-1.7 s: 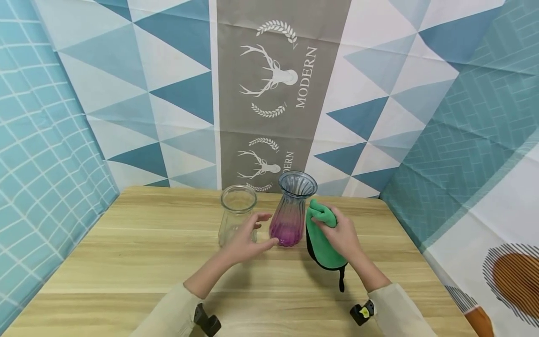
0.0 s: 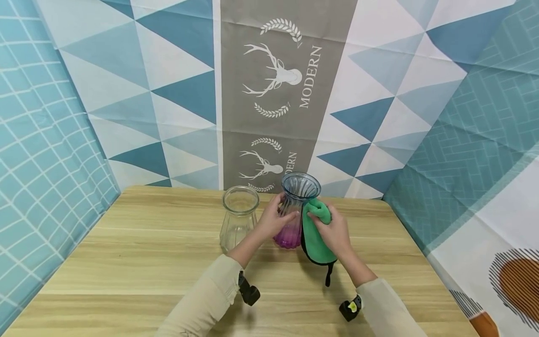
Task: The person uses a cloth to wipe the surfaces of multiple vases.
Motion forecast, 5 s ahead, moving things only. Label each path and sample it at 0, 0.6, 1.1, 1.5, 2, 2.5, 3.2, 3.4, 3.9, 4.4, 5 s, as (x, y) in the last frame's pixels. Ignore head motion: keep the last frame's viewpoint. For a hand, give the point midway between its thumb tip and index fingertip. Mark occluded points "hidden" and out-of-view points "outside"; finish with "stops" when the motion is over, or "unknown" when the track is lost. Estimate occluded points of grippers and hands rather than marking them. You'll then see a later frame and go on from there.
green cleaning cloth with black trim: (316, 234) (315, 249) (317, 240) (317, 231) (316, 240) (316, 246) (318, 229) (318, 230) (316, 244) (317, 251) (318, 245)
right hand: (309, 209) (305, 225) (310, 218) (312, 207) (307, 218) (307, 224) (314, 204) (312, 205) (307, 222) (306, 229) (308, 223)

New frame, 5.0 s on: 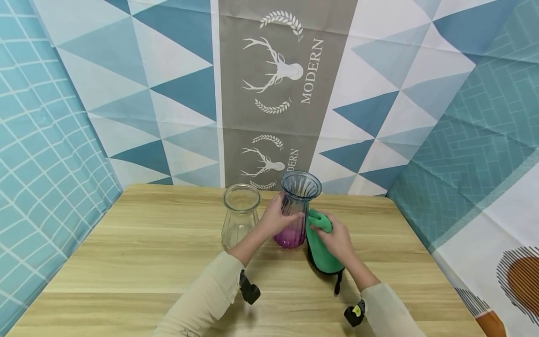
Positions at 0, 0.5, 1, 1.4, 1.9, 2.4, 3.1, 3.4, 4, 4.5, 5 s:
green cleaning cloth with black trim: (320, 243) (322, 233) (320, 231) (319, 231) (319, 236) (320, 242) (323, 231) (322, 231) (321, 236) (322, 244) (323, 239)
right hand: (310, 221) (314, 209) (313, 205) (313, 207) (312, 213) (310, 221) (316, 208) (315, 207) (313, 213) stops

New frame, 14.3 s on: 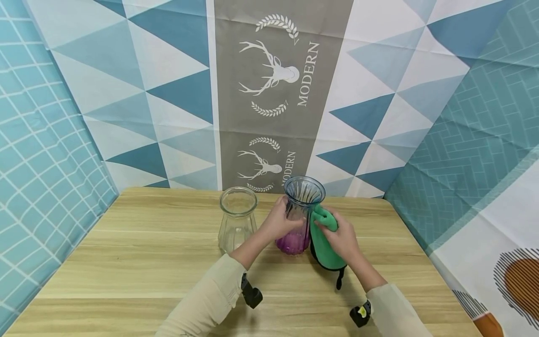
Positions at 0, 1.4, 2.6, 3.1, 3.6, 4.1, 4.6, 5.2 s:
green cleaning cloth with black trim: (324, 240) (324, 242) (325, 249) (326, 248) (327, 241) (326, 245) (326, 251) (328, 243)
right hand: (315, 217) (316, 220) (315, 227) (316, 225) (318, 217) (317, 223) (316, 229) (319, 221)

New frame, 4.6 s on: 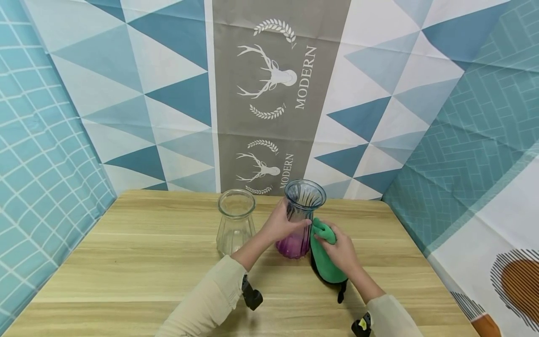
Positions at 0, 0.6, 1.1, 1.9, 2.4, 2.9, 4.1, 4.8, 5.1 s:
green cleaning cloth with black trim: (324, 253) (326, 244) (326, 241) (325, 252) (326, 249) (326, 241) (326, 252) (327, 240) (327, 242)
right hand: (314, 230) (317, 222) (318, 217) (315, 231) (316, 227) (319, 218) (316, 230) (320, 217) (319, 219)

